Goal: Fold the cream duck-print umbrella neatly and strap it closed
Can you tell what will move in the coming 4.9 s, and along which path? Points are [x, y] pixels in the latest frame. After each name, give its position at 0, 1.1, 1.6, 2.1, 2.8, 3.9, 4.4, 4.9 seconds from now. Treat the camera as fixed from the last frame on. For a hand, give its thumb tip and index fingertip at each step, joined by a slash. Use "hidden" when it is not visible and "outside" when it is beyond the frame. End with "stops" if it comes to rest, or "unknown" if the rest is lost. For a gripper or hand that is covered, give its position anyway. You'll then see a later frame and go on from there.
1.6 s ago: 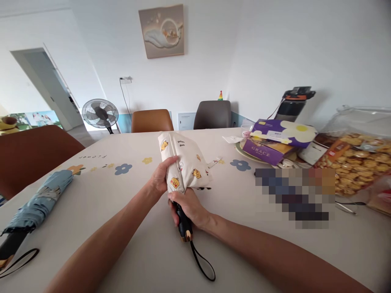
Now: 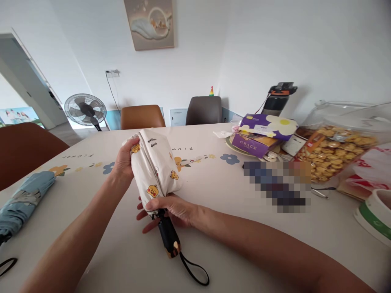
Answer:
cream duck-print umbrella: [155, 177] [163, 169] [155, 173] [158, 171] [156, 168] stops
left hand: [141, 139]/[146, 138] [181, 169]/[183, 157] [190, 165]/[189, 169] [171, 158]/[180, 156] [115, 172]/[110, 158] [123, 187]/[126, 186] [125, 186]/[129, 187] [127, 188]/[126, 186]
right hand: [148, 207]/[142, 205] [153, 174]/[149, 179] unknown

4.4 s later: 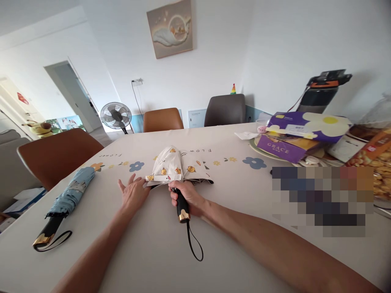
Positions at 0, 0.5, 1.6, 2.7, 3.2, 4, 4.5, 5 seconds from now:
cream duck-print umbrella: [172, 171] [173, 171] [174, 168] [181, 167] [182, 168] [172, 164] [203, 142] [174, 177]
left hand: [147, 184]/[150, 186] [149, 186]/[148, 184] [148, 181]/[140, 166] [142, 166]/[145, 158] [183, 153]/[171, 146] [167, 147]/[174, 147] [154, 142]/[159, 144] [178, 153]/[176, 149]
right hand: [169, 184]/[173, 187] [169, 184]/[173, 187] [180, 166]/[179, 177] [176, 177]/[179, 184] [172, 183]/[175, 187] [162, 186]/[162, 187] [187, 154]/[189, 160] [166, 185]/[167, 190]

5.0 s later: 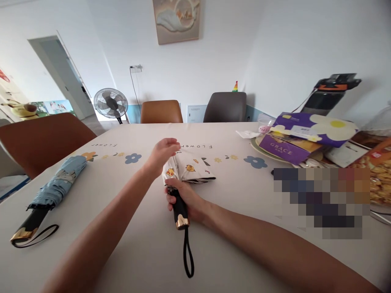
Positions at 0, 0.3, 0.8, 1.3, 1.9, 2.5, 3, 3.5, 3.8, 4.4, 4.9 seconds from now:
cream duck-print umbrella: [176, 172] [172, 168] [172, 168] [172, 169] [177, 168] [168, 166] [173, 166] [175, 166] [180, 165] [175, 163] [177, 164]
left hand: [182, 147]/[179, 143] [195, 174]/[200, 164] [202, 179]/[207, 172] [209, 161]/[212, 164] [138, 155]/[147, 151] [114, 173]/[120, 168] [124, 178]/[127, 170] [171, 161]/[170, 152] [180, 157]/[172, 153] [174, 151]/[174, 152] [177, 154]/[176, 156]
right hand: [167, 180]/[168, 185] [168, 178]/[166, 183] [168, 177]/[166, 184] [166, 179]/[160, 181] [167, 179]/[170, 188] [170, 174]/[171, 190] [167, 179]/[174, 185] [166, 183]/[172, 191] [168, 184]/[173, 192] [179, 163]/[171, 163] [172, 171]/[167, 172]

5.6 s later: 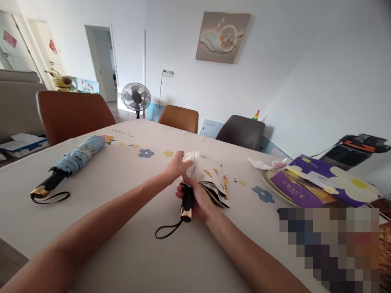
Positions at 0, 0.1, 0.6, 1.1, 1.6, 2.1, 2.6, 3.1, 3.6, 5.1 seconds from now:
cream duck-print umbrella: [195, 173] [197, 174] [202, 180] [196, 174] [194, 172] [193, 171] [193, 176] [189, 172] stops
left hand: [193, 161]/[185, 152] [195, 164]/[191, 154] [207, 181]/[211, 184] [181, 153]/[186, 145] [166, 145]/[172, 148] [157, 156]/[160, 153] [197, 166]/[189, 163] [192, 155]/[197, 161] [190, 157]/[195, 162] [227, 175]/[230, 181]
right hand: [184, 178]/[183, 181] [184, 178]/[182, 182] [185, 181]/[187, 179] [181, 183]/[179, 188] [188, 176]/[183, 185] [186, 179]/[187, 187] [180, 185]/[180, 193] [176, 189]/[179, 195] [174, 187]/[172, 190] [179, 184]/[173, 191]

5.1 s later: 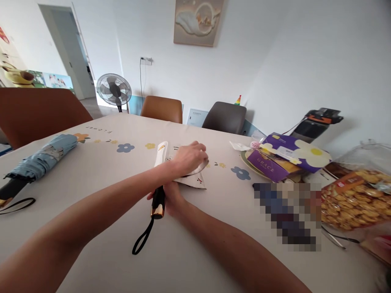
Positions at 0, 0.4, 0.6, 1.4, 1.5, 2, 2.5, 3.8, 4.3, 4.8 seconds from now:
cream duck-print umbrella: [165, 163] [169, 163] [165, 161] [166, 160] [167, 160] [174, 163] [170, 161] [181, 161] [174, 161] [176, 163]
left hand: [202, 158]/[205, 164] [133, 142]/[134, 138] [126, 154]/[128, 150] [122, 162]/[129, 160] [121, 160]/[129, 156] [174, 152]/[171, 149] [171, 144]/[174, 147] unknown
right hand: [156, 173]/[150, 180] [155, 173]/[155, 178] [156, 169]/[157, 176] [158, 174]/[160, 182] [158, 175]/[159, 182] [158, 175]/[159, 182] [153, 180]/[154, 185] [165, 167]/[167, 169] unknown

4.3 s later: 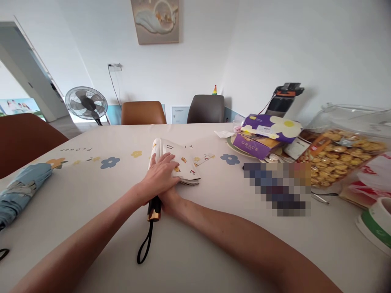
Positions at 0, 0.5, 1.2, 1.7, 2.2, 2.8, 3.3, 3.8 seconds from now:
cream duck-print umbrella: [163, 164] [165, 166] [162, 163] [163, 159] [162, 158] [162, 161] [157, 164] [153, 165]
left hand: [176, 177]/[180, 169] [171, 160]/[175, 162] [132, 141]/[133, 134] [126, 143]/[135, 143] [122, 147]/[127, 150] [163, 155]/[158, 152] [155, 150]/[161, 153] [151, 150]/[156, 152]

